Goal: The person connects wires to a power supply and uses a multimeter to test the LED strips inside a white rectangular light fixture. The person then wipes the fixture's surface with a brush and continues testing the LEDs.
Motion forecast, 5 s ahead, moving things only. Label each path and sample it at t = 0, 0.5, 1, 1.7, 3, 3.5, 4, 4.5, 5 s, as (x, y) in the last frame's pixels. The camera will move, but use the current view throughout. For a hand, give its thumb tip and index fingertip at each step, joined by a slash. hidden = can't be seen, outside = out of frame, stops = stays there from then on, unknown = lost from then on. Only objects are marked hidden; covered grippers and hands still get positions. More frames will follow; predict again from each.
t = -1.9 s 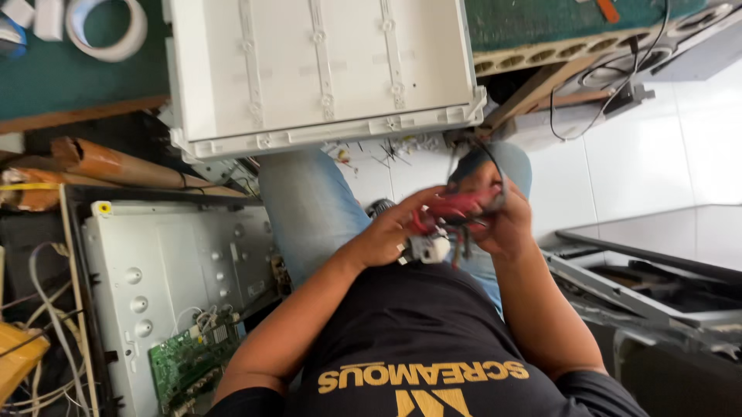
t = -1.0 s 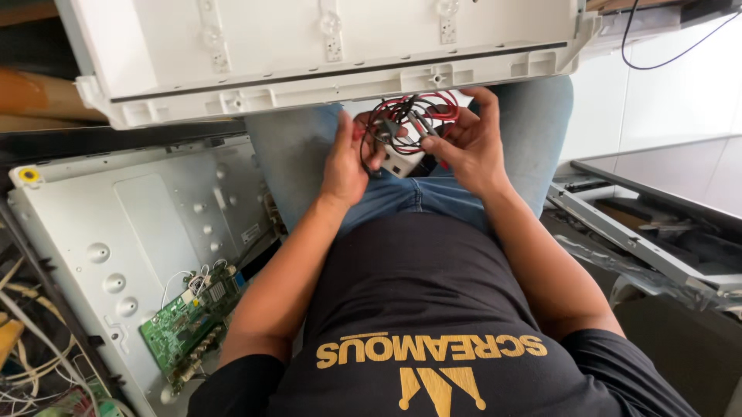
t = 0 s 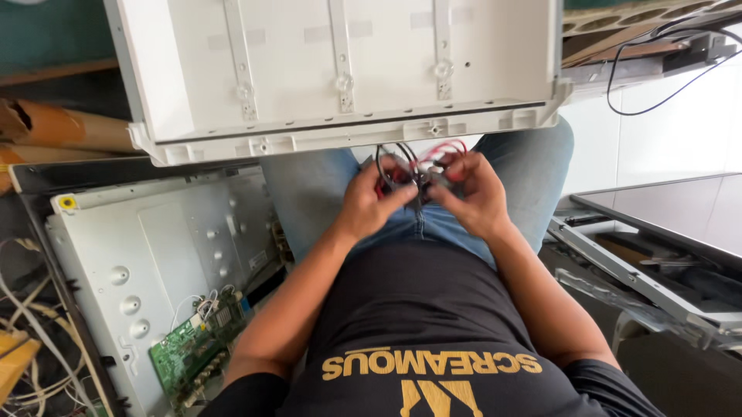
white LED tester box with power cord: (403, 191) (398, 246) (389, 228) (576, 303) (583, 250) (695, 244) (650, 103) (648, 68) hidden
red and black test leads: (420, 168) (430, 187) (418, 101) hidden outside hidden outside hidden hidden
left hand: (419, 196)/(407, 174) (411, 219)/(408, 208) (419, 164)/(410, 112) unknown
right hand: (432, 200)/(454, 180) (473, 240)/(510, 162) (515, 190)/(540, 145) (648, 175)/(716, 174) unknown

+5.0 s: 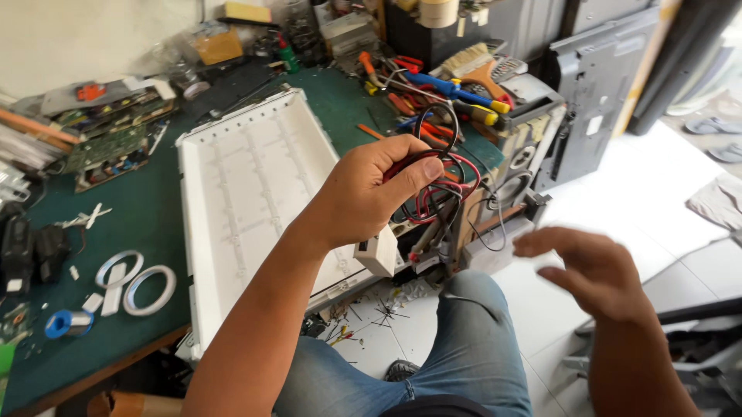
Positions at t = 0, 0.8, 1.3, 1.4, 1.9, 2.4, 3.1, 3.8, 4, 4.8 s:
white LED tester box with power cord: (377, 250) (386, 278) (349, 313) (338, 298) (319, 256) (409, 289) (365, 275) (367, 291) (368, 289) (371, 280)
red and black test leads: (443, 188) (452, 249) (411, 285) (392, 262) (349, 172) (469, 215) (458, 261) (424, 281) (425, 287) (450, 264)
left hand: (437, 170)/(439, 187) (445, 210)/(425, 242) (405, 248)/(405, 271) (379, 225)/(393, 250) (315, 150)/(331, 155) (446, 198)/(458, 195) (377, 186)/(383, 214) (404, 205)/(412, 222) (431, 193)/(433, 215) (366, 123)/(425, 188)

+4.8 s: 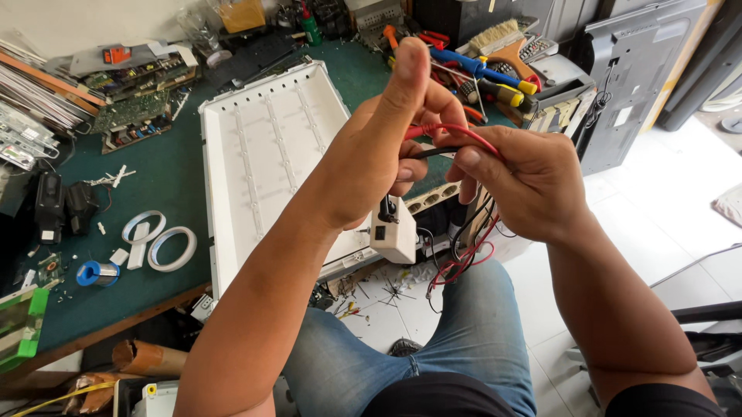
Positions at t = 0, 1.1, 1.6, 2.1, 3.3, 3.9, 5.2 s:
white LED tester box with power cord: (393, 232) (507, 160) (324, 187) (373, 366) (365, 315) (372, 315) (373, 313)
red and black test leads: (473, 220) hidden hidden hidden (422, 309) (417, 302) (428, 303)
left hand: (411, 55)/(456, 141) (511, 246)/(493, 110) (322, 195)/(325, 150) (382, 386)/(402, 350) (347, 305)/(358, 308) (354, 302)/(372, 306) (361, 298)/(371, 316)

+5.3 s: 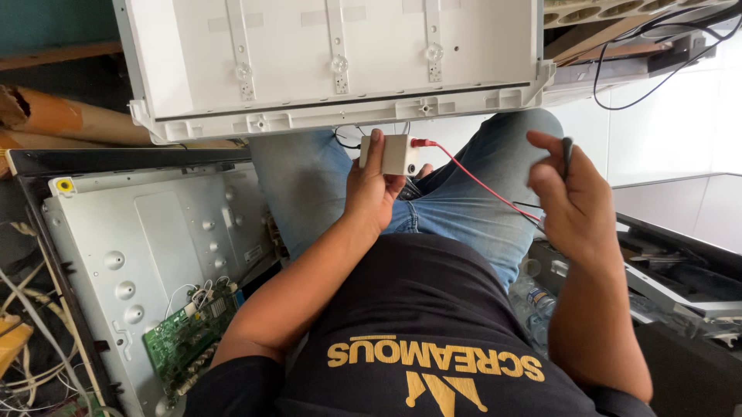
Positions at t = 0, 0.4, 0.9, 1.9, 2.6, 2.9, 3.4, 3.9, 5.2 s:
white LED tester box with power cord: (391, 155) (413, 165) (417, 168) (409, 168) (408, 166) (444, 204) (488, 297) (607, 246) outside
red and black test leads: (487, 188) (467, 175) (467, 174) (460, 172) (456, 170) (494, 247) (456, 322) (597, 331) outside
left hand: (379, 141)/(385, 154) (406, 146)/(373, 167) (410, 144)/(417, 170) (405, 145)/(399, 162) (410, 145)/(396, 161) (447, 180)/(440, 180) (533, 324)/(506, 248) (634, 230)/(636, 156) (376, 195)/(382, 186)
right hand: (537, 175)/(525, 158) (456, 192)/(441, 226) (450, 195)/(442, 226) (446, 200)/(448, 194) (441, 200)/(442, 197) (517, 186)/(531, 172) (551, 192)/(557, 186) (630, 199)/(615, 177) outside

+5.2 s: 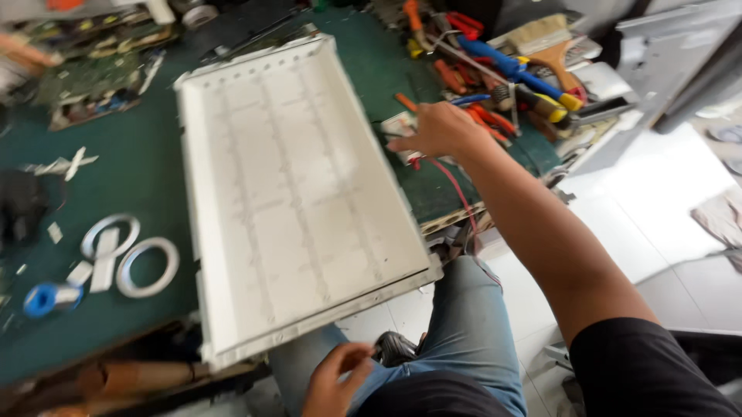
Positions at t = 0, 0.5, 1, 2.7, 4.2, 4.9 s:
red and black test leads: (458, 197) (423, 222) stops
wooden paintbrush with red-tipped handle: (547, 51) (543, 49) (553, 288) (350, 111) (284, 5) (253, 71)
left hand: (370, 363)/(374, 355) (329, 360)/(326, 347) (406, 388)/(408, 346) (316, 352)/(303, 347) (325, 329)/(305, 313) (309, 328)/(299, 314)
right hand: (391, 154)/(427, 117) (537, 68)/(570, 87) (602, 301)/(586, 280) (376, 91)/(395, 108) (286, 13)/(298, 1) (276, 88)/(274, 79)

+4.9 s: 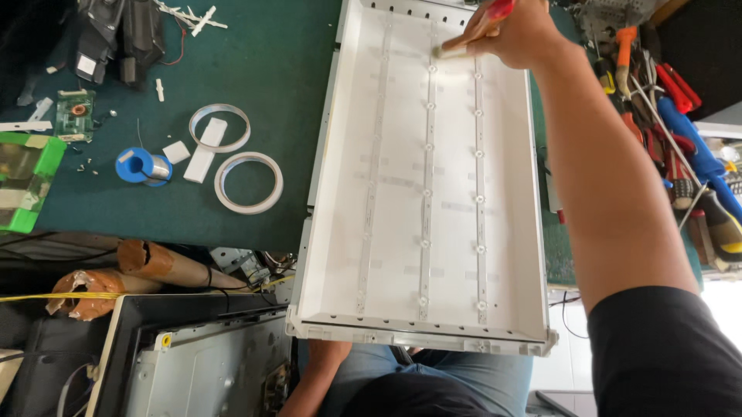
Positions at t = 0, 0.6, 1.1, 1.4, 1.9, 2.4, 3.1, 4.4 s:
wooden paintbrush with red-tipped handle: (473, 32) (471, 93) (496, 112) (535, 273) (503, 236) (489, 252) (544, 301) hidden
left hand: (357, 312)/(351, 292) (357, 324)/(349, 297) (356, 327)/(354, 310) (356, 329)/(351, 306) (351, 328)/(343, 304) (360, 326)/(346, 302) (351, 332)/(351, 325) (360, 326)/(343, 298)
right hand: (465, 58)/(470, 47) (466, 116)/(512, 118) (497, 128)/(505, 130) (528, 286)/(507, 280) (500, 260)/(490, 253) (481, 288)/(475, 269) (604, 320)/(616, 309) unknown

